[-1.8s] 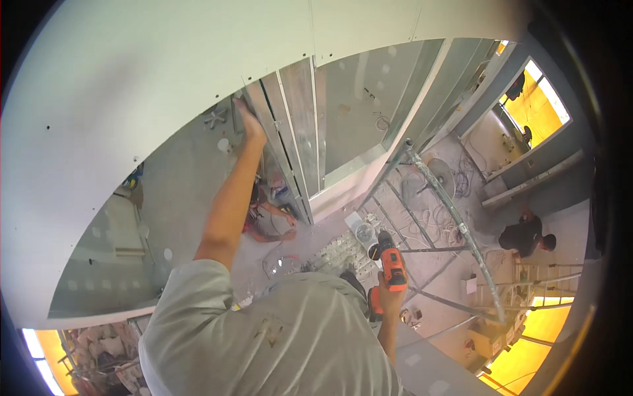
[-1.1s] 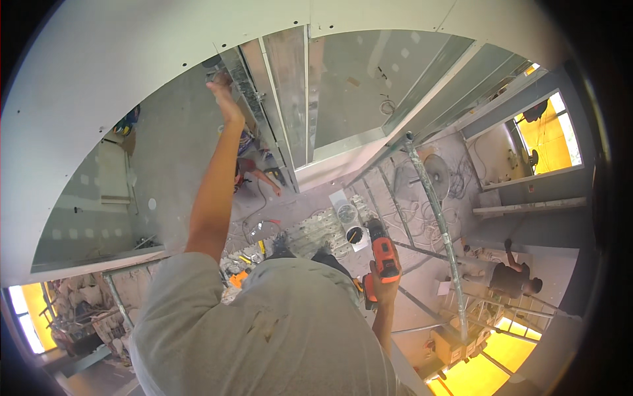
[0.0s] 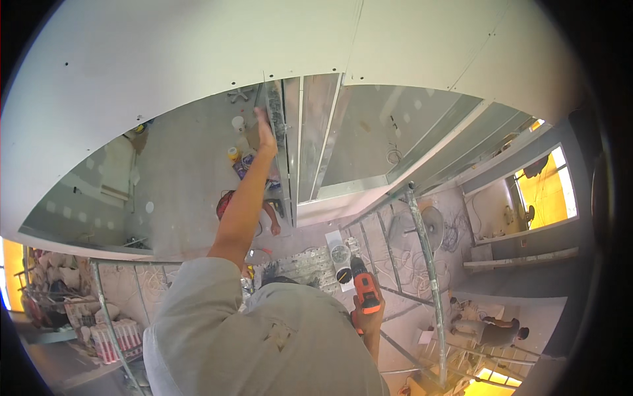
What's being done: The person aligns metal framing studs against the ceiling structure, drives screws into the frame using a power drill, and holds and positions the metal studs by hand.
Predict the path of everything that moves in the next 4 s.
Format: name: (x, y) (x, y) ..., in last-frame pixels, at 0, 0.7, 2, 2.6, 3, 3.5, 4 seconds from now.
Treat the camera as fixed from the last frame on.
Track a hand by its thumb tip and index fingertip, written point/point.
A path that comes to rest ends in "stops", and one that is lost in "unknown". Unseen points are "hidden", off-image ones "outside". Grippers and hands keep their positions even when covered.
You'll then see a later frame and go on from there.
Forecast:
orange and black cordless drill: (365, 289) (366, 285) (370, 293) (360, 282) (380, 280) (394, 278) (388, 290)
left hand: (245, 110)/(258, 105) (244, 89)/(255, 86) (259, 137)/(273, 139) (296, 94)/(262, 78) (262, 157)/(255, 142) (239, 281)/(238, 281) (262, 273)/(260, 270)
right hand: (358, 297)/(370, 276) (360, 293)/(371, 272) (363, 305)/(375, 283) (356, 289)/(364, 267) (373, 293)/(385, 272) (386, 291)/(396, 273) (380, 296)/(394, 279)

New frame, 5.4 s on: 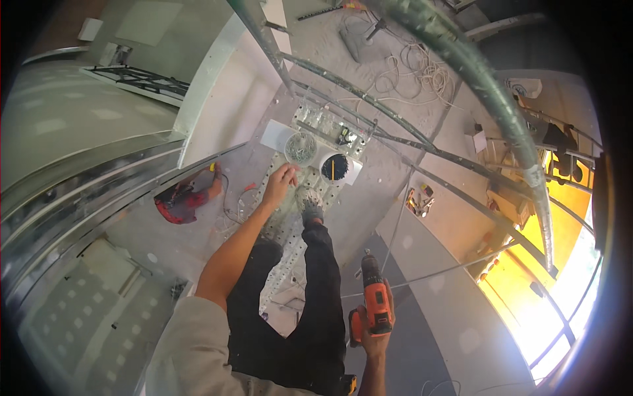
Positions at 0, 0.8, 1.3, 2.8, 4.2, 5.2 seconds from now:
orange and black cordless drill: (376, 302) outside hidden hidden hidden hidden
left hand: (294, 172)/(299, 172) outside outside (91, 368)/(93, 361) unknown
right hand: (362, 310)/(384, 284) outside outside outside unknown

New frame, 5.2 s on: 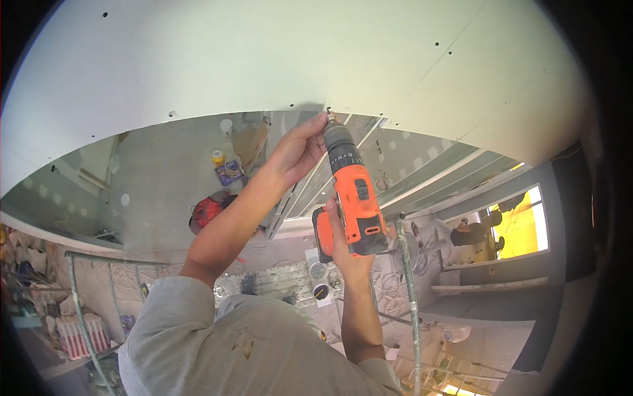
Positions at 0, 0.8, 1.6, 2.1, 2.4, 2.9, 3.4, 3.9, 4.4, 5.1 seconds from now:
orange and black cordless drill: (356, 198) (369, 196) (365, 198) (363, 197) (365, 198) (362, 196) (372, 197) (373, 205) (373, 207) (389, 242)
left hand: (321, 115)/(334, 118) (322, 120)/(336, 118) (333, 115)/(343, 115) (330, 116)/(340, 118) (328, 141)/(301, 108) (331, 150)/(314, 112) (314, 149)/(314, 149) (312, 141)/(318, 149) (312, 143)/(318, 152) (315, 150)/(323, 161)
right hand: (330, 207)/(339, 198) (340, 200)/(346, 194) (335, 199)/(342, 196) (336, 200)/(341, 194) (336, 203)/(340, 201) (335, 199)/(340, 197) (342, 202)/(346, 198) (341, 203)/(347, 200) (342, 210)/(348, 205) (362, 245)/(369, 239)

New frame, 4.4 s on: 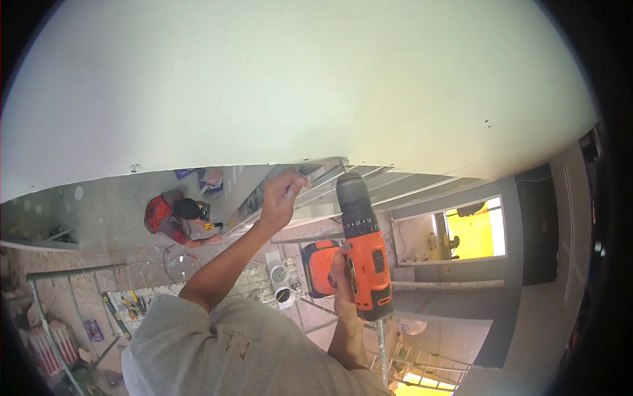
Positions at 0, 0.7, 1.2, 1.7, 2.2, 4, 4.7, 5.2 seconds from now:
orange and black cordless drill: (365, 259) (377, 290) (361, 301) (371, 299) (361, 264) (376, 279) (370, 308) (372, 309)
left hand: (301, 179)/(305, 187) (302, 184)/(308, 195) (294, 172)/(302, 184) (293, 176)/(288, 164) (312, 159)/(311, 161) (323, 162)/(321, 167) (310, 151)/(304, 162) (306, 153)/(302, 161)
right hand: (333, 261)/(338, 254) (351, 294)/(357, 286) (343, 307)/(347, 301) (352, 312)/(359, 302) (335, 279)/(344, 268) (346, 279)/(352, 274) (352, 313)/(355, 308) (357, 315)/(362, 311)

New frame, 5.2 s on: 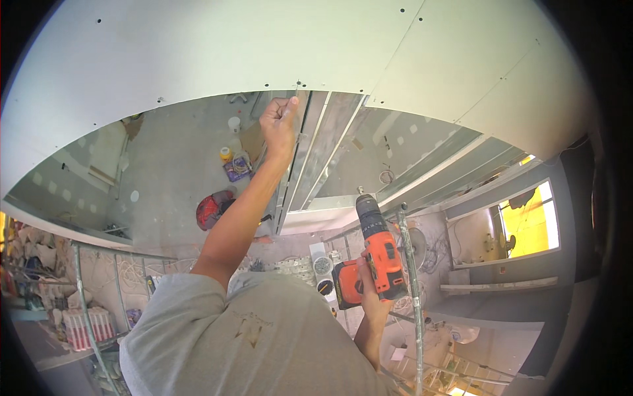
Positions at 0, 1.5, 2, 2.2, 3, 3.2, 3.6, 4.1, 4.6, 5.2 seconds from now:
orange and black cordless drill: (381, 255) (345, 290) (307, 304) (303, 307) (305, 312) (306, 305) (307, 307) (298, 323) (307, 301) (330, 270)
left hand: (294, 99)/(295, 108) (233, 272)/(225, 270) (246, 320)/(246, 315) (243, 324)/(243, 322) (234, 329)/(239, 332) (236, 319)/(239, 320) (233, 320)/(230, 318) (220, 333)/(226, 335) (239, 264)/(233, 244) (282, 203)/(270, 183)
right hand: (363, 262)/(369, 256) (336, 303)/(342, 282) (309, 316)/(308, 302) (307, 321)/(306, 308) (308, 326)/(309, 311) (308, 318)/(311, 303) (309, 319)/(312, 304) (303, 338)/(304, 322) (313, 314)/(315, 299) (328, 278)/(335, 267)

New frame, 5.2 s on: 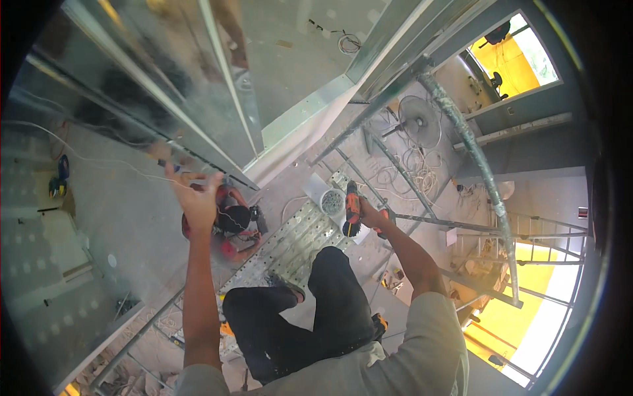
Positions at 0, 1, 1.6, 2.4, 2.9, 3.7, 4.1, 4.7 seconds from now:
orange and black cordless drill: (353, 210) (357, 194) (355, 199) (350, 200) (354, 213) stops
left hand: (218, 176)/(177, 159) (168, 148)/(157, 143) (164, 149)/(150, 141) (155, 152)/(138, 145) (195, 142)/(161, 132) (74, 135)/(111, 74) (80, 97)/(110, 48) (157, 73)/(108, 76)
right hand: (354, 220)/(355, 198) (360, 190)/(355, 184) (357, 199)/(351, 188) (353, 199)/(345, 188) (350, 175)/(349, 167) (206, 57)/(257, 13) (204, 57)/(256, 17) (205, 61)/(254, 12)

